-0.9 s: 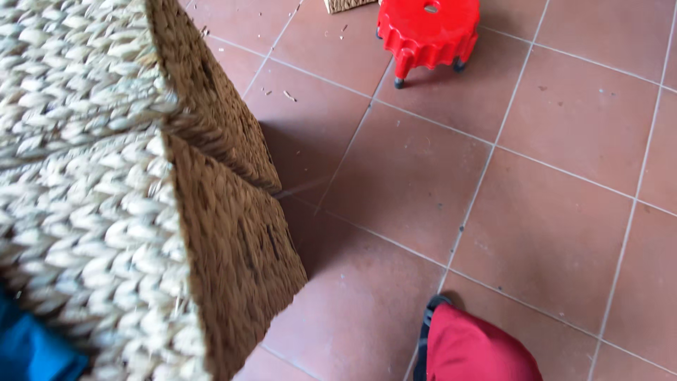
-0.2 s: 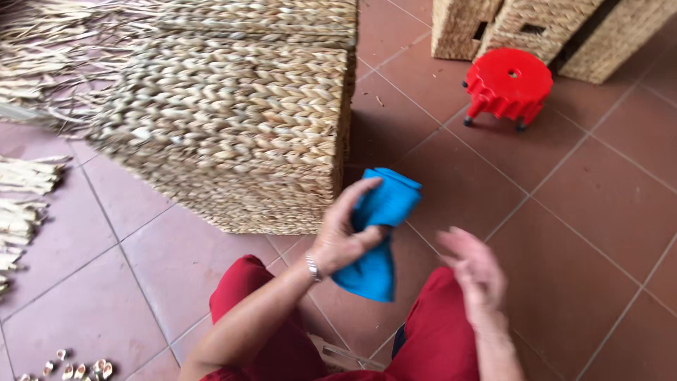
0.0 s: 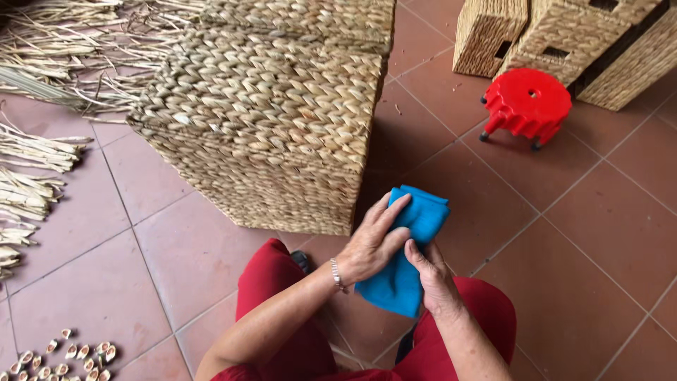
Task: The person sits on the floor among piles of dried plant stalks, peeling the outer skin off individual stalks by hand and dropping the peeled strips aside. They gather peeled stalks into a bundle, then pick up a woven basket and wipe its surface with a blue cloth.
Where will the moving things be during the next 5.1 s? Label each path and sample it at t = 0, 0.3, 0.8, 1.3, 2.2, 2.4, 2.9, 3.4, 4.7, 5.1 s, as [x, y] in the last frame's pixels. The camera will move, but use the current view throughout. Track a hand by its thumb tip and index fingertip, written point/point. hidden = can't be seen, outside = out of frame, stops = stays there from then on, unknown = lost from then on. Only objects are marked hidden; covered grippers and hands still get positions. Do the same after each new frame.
blue cloth: [405, 252] [421, 216] [399, 186] [621, 293] [559, 290] [550, 295] [447, 283] [395, 274] [475, 267] [480, 260]
woven rectangular basket: [264, 108] [264, 108] [272, 114] [460, 231] [463, 288] [453, 288] [472, 290] [467, 287] [470, 285] [472, 284]
left hand: [404, 236]/[402, 196] [235, 153]/[201, 132] [150, 124]/[151, 120] [382, 215]/[355, 143] [387, 270]/[370, 244] [378, 266]/[370, 250] [380, 262]/[378, 250] [375, 255]/[377, 245] [379, 253]/[380, 242] [383, 254]/[381, 242]
right hand: [415, 244]/[410, 223] [428, 205]/[428, 193] [404, 175]/[400, 164] [617, 292]/[615, 272] [557, 293]/[573, 282] [521, 293]/[542, 280] [439, 293]/[438, 285] [382, 293]/[391, 274] [459, 279]/[466, 260] [463, 262]/[470, 264]

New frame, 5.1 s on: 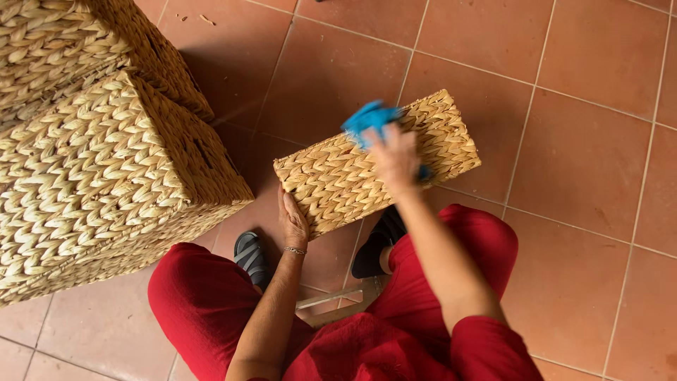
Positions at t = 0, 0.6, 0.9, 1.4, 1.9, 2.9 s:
blue cloth: [377, 129] [334, 198] [450, 143] [419, 149] [303, 196] [409, 148]
woven rectangular basket: [378, 161] [377, 162] [369, 162] [374, 164] [379, 171] [379, 195]
left hand: [286, 189]/[281, 174] [280, 190]/[279, 177] [286, 186]/[279, 177] [285, 189]/[278, 178] [285, 201]/[281, 182] [304, 235]/[282, 214]
right hand: [362, 143]/[371, 138] [344, 215]/[324, 202] [430, 154]/[437, 130] [409, 150]/[418, 160] [307, 220]/[292, 205] [410, 164]/[396, 153]

